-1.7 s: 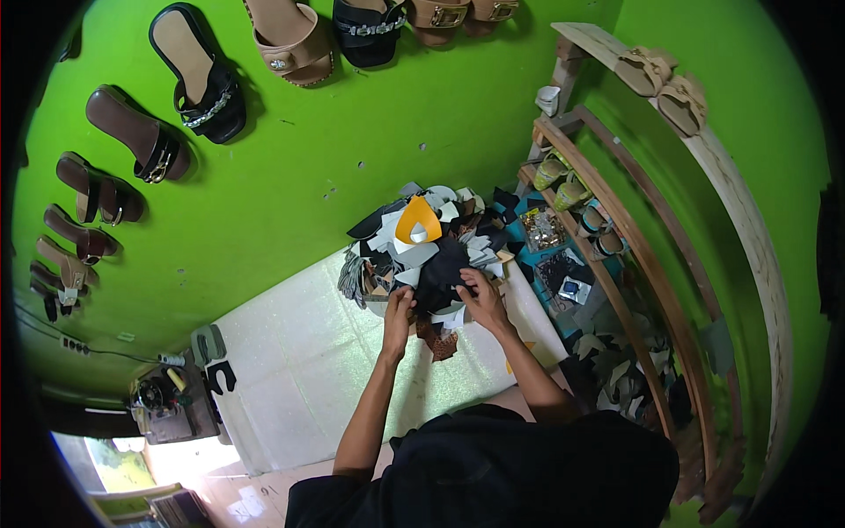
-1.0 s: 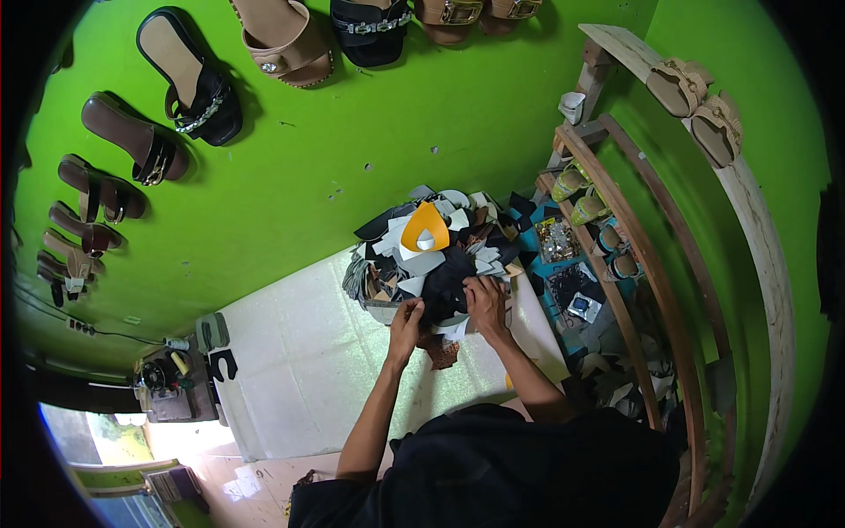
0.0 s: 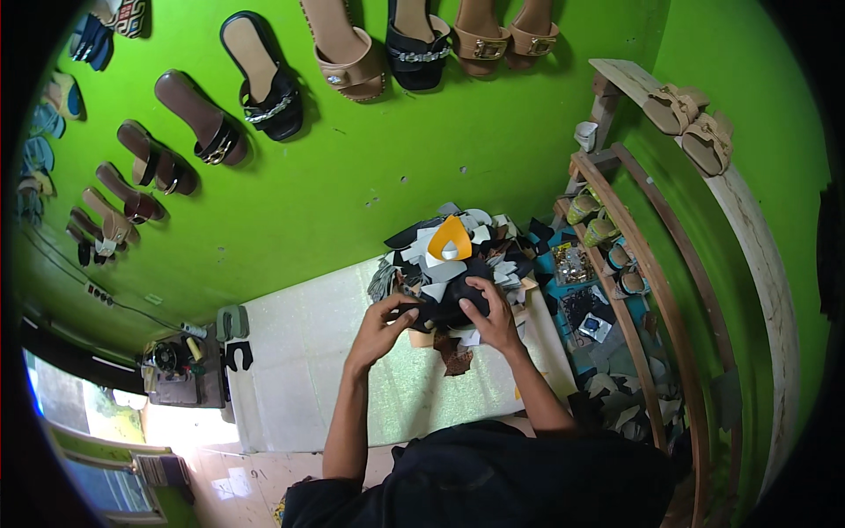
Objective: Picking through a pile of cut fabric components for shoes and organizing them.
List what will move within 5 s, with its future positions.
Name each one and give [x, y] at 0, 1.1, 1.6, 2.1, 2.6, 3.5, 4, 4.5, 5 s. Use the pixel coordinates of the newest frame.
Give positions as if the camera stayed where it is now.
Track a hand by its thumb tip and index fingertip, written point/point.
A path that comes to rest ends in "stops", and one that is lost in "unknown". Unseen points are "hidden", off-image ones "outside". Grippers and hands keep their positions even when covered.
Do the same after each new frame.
black U-shaped fabric shoe piece: [442, 309] [283, 423] [240, 457] [215, 427] [208, 395] [227, 370] [239, 348] [251, 346] [246, 346]
left hand: [415, 314]/[418, 310] [275, 437]/[267, 434] [248, 479]/[238, 468] [223, 452]/[213, 437] [210, 422]/[204, 405] [221, 389]/[221, 374] [234, 367]/[235, 353] [245, 365]/[244, 351] [243, 366]/[242, 353]
right hand: [462, 304]/[470, 284] [316, 431]/[304, 419] [270, 464]/[255, 452] [240, 435]/[227, 420] [232, 407]/[222, 395] [241, 388]/[236, 372] [253, 365]/[249, 350] [263, 360]/[259, 347] [259, 365]/[256, 352]

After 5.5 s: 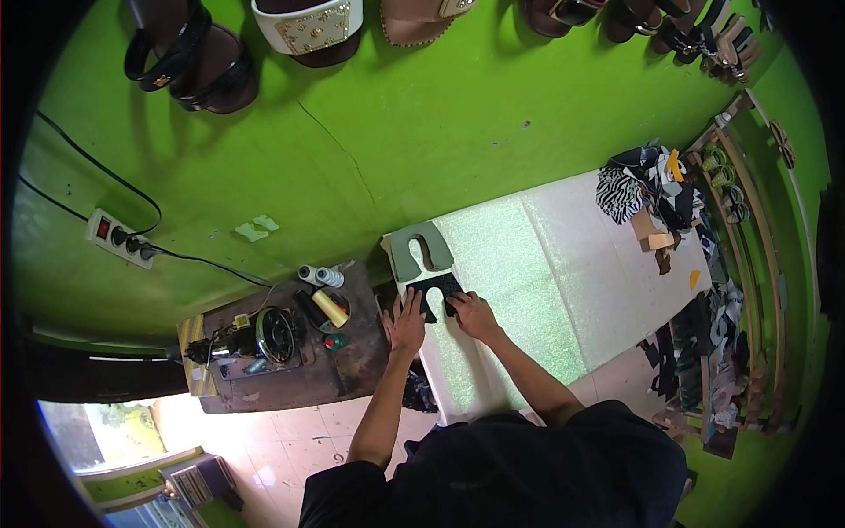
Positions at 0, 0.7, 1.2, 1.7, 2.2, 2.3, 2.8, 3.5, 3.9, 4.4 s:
left hand: [423, 316]/[417, 295] [423, 340]/[439, 318] [548, 348]/[553, 325] [667, 355]/[660, 332] [693, 314]/[685, 300] [696, 299]/[689, 286] [697, 246]/[687, 236] [675, 223]/[665, 216] [670, 231]/[661, 220] [669, 232]/[664, 223]
right hand: [459, 314]/[453, 299] [507, 330]/[506, 307] [611, 359]/[612, 335] [684, 371]/[683, 352] [706, 337]/[705, 321] [708, 322]/[707, 307] [712, 264]/[709, 253] [687, 222]/[686, 212] stops

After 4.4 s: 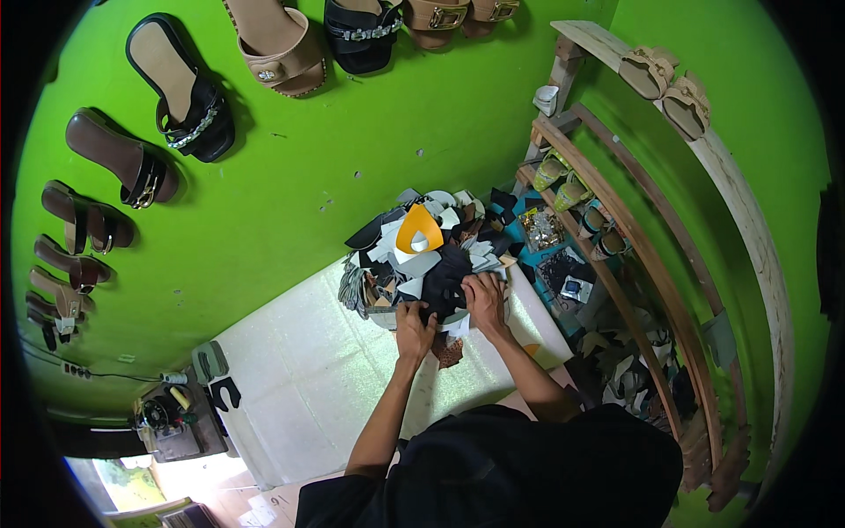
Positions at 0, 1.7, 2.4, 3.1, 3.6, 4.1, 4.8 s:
black U-shaped fabric shoe piece: [445, 286] [392, 357] [292, 458] [240, 485] [207, 452] [203, 426] [215, 392]
left hand: [434, 317]/[424, 306] [395, 371]/[367, 346] [299, 479]/[284, 472] [258, 509]/[250, 500] [221, 477]/[213, 466] [208, 449]/[202, 436] [218, 417]/[212, 404]
right hand: [465, 288]/[466, 284] [395, 358]/[389, 350] [319, 450]/[312, 445] [268, 483]/[253, 475] [233, 456]/[219, 445] [226, 440]/[216, 426] [238, 411]/[228, 396]

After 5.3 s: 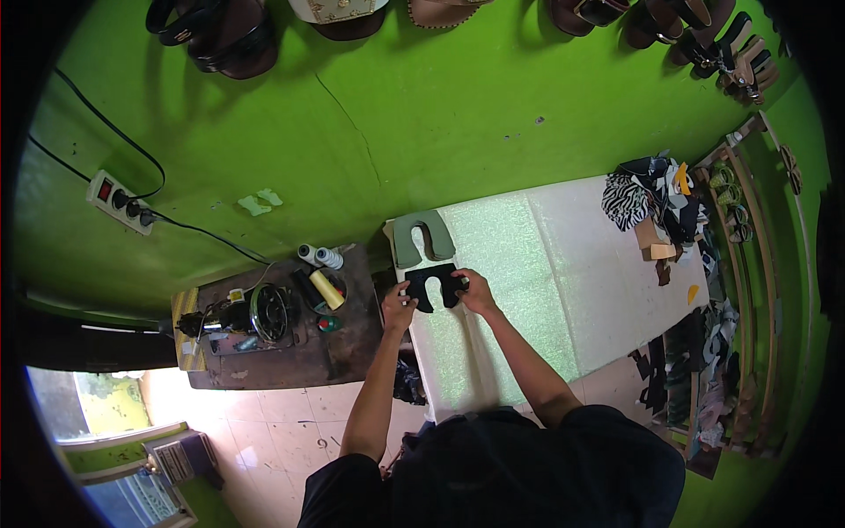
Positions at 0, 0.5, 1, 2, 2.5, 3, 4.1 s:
left hand: [415, 302]/[408, 282] [420, 311]/[414, 291] [438, 326]/[419, 301] [452, 334]/[454, 308] [579, 352]/[575, 329] [666, 349]/[658, 333] [690, 258]/[680, 251]
right hand: [456, 295]/[452, 275] [461, 301]/[458, 277] [457, 317]/[452, 298] [530, 338]/[535, 315] [624, 368]/[627, 346] [682, 369]/[685, 352] [705, 271]/[706, 261]

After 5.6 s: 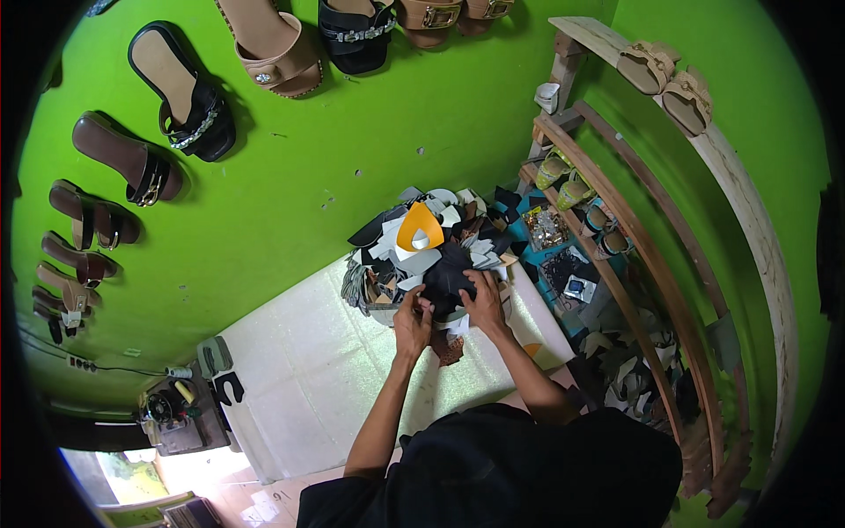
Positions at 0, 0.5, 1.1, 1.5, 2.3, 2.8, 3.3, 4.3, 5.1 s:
black U-shaped fabric shoe piece: [445, 285] [446, 290] [439, 345] [436, 343] [347, 402] [287, 476] [240, 466] [218, 418] [227, 381]
left hand: [428, 309]/[425, 294] [419, 310]/[430, 294] [437, 337]/[442, 314] [411, 374]/[398, 329] [344, 441]/[329, 425] [298, 505]/[287, 495] [261, 497]/[244, 484] [221, 442]/[215, 428] [229, 403]/[222, 390]
right hand: [464, 292]/[468, 273] [474, 270]/[469, 258] [438, 344]/[425, 318] [429, 335]/[425, 328] [372, 408]/[365, 383] [314, 475]/[300, 466] [270, 475]/[247, 458] [240, 438]/[227, 418] [247, 398]/[239, 381]

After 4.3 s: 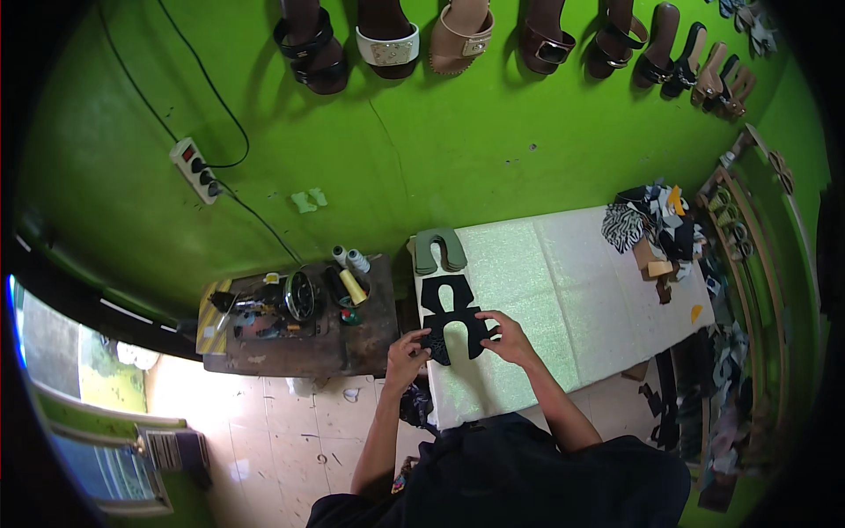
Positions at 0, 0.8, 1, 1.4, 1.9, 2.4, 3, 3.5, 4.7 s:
black U-shaped fabric shoe piece: [454, 317] [448, 281] stops
left hand: [429, 354]/[427, 333] [429, 312]/[425, 293] [430, 309]/[426, 291] [432, 312]/[428, 295] [444, 326]/[431, 303] [443, 322]/[430, 302] [501, 315]/[506, 301] [635, 343]/[629, 329] [683, 264]/[675, 259]
right hand: [483, 345]/[478, 316] [469, 308]/[467, 285] [466, 305]/[465, 284] [466, 306]/[465, 286] [462, 320]/[461, 303] [472, 316]/[471, 294] [571, 331]/[572, 317] [662, 371]/[661, 357] [707, 284]/[706, 278]

